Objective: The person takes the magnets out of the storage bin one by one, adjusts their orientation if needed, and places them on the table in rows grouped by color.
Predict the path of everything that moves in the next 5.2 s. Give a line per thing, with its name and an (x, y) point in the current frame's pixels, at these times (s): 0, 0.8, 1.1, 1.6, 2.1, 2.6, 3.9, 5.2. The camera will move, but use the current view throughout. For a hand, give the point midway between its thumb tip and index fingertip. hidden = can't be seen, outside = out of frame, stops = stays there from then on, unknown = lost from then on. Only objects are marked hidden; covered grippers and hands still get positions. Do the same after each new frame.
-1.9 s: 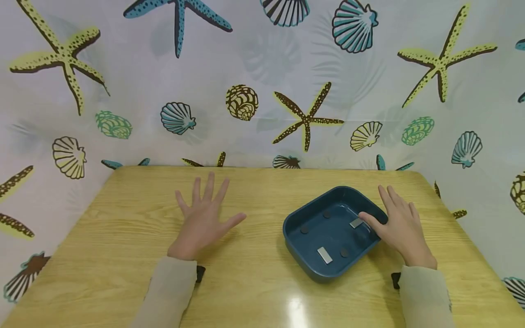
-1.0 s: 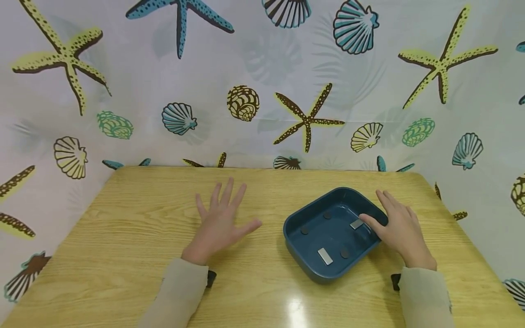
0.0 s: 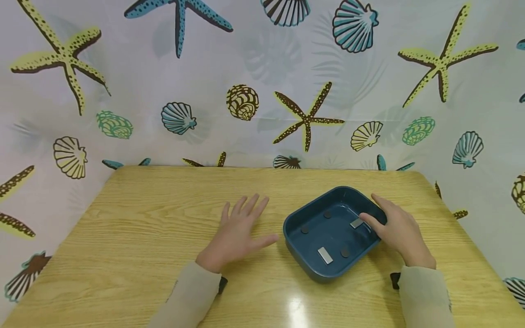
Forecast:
blue plastic storage bin: (335, 233) (332, 235) (331, 237) (327, 238) (325, 237) (322, 235) (324, 232) (329, 225)
silver rectangular magnet: (325, 255) (322, 257) (320, 258) (315, 259) (311, 259) (304, 256) (302, 250) (306, 240)
silver rectangular magnet: (357, 222) (356, 225) (355, 227) (353, 231) (352, 233) (350, 235) (352, 238) (357, 234)
left hand: (258, 211) (265, 217) (266, 219) (265, 220) (262, 220) (258, 215) (263, 212) (272, 202)
right hand: (342, 200) (342, 202) (343, 203) (343, 207) (342, 208) (341, 210) (344, 212) (349, 209)

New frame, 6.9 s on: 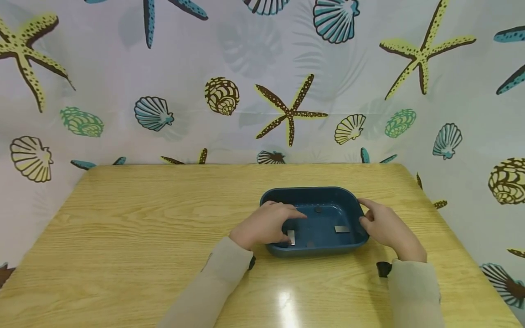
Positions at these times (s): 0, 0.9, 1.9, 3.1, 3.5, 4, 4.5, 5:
silver rectangular magnet: (291, 238) (293, 235) (292, 233) (295, 234) (295, 221) (284, 207) (265, 201) (249, 200)
left hand: (282, 223) (280, 229) (273, 228) (276, 227) (276, 217) (265, 204) (249, 201) (235, 198)

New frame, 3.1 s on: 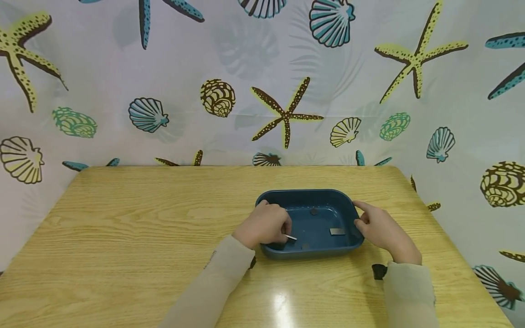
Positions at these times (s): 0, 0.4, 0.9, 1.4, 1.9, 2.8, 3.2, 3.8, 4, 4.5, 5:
silver rectangular magnet: (290, 237) (291, 224) (279, 210) (260, 203) (245, 202) (234, 213) (236, 218) stops
left hand: (271, 229) (272, 220) (261, 207) (245, 203) (231, 200) (222, 208) (224, 212) stops

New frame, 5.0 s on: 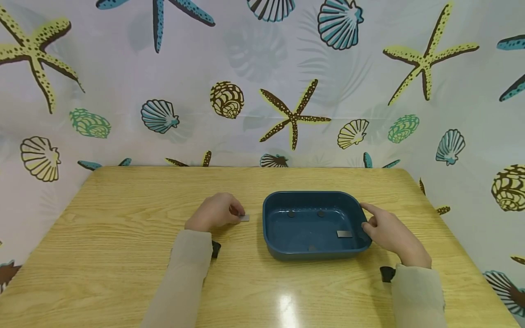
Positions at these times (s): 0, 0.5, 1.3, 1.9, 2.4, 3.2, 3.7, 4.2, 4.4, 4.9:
left hand: (232, 212) (232, 211) (237, 201) (263, 196) (281, 197) (308, 196) (319, 200) (320, 209) (320, 215) (320, 227)

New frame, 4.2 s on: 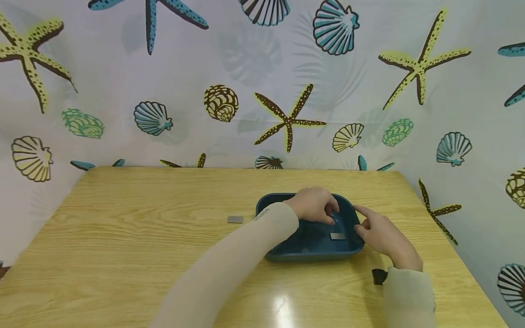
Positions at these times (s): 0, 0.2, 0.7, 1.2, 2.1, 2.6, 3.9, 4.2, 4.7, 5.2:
silver rectangular magnet: (338, 236) (338, 236) (338, 237) (339, 239) (339, 230) (337, 220) (294, 193) (280, 190) (260, 196) (241, 207)
left hand: (315, 213) (315, 218) (315, 230) (313, 231) (313, 223) (310, 217) (270, 193) (257, 191) (241, 197) (224, 205)

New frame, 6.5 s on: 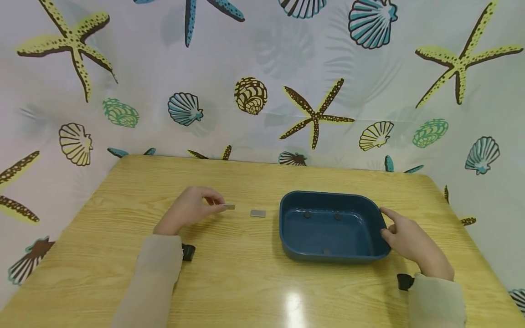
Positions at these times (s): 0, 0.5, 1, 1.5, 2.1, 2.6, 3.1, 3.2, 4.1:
left hand: (216, 204) (209, 206) (210, 205) (212, 207) (213, 207) (214, 204) (235, 193) (240, 192) (289, 209)

